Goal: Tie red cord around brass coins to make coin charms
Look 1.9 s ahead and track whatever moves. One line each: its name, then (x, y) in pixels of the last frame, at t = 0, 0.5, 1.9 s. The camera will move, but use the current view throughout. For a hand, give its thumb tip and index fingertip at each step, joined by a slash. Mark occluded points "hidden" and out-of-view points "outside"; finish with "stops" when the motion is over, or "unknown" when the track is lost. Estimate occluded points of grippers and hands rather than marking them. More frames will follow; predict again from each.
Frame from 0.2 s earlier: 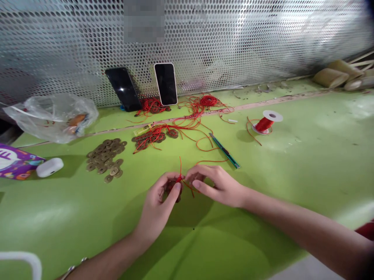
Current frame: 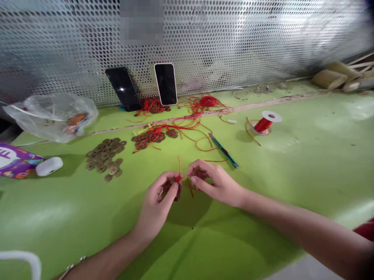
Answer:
right hand: (191, 181)/(186, 177) (185, 185)/(187, 185) (191, 171)/(192, 183)

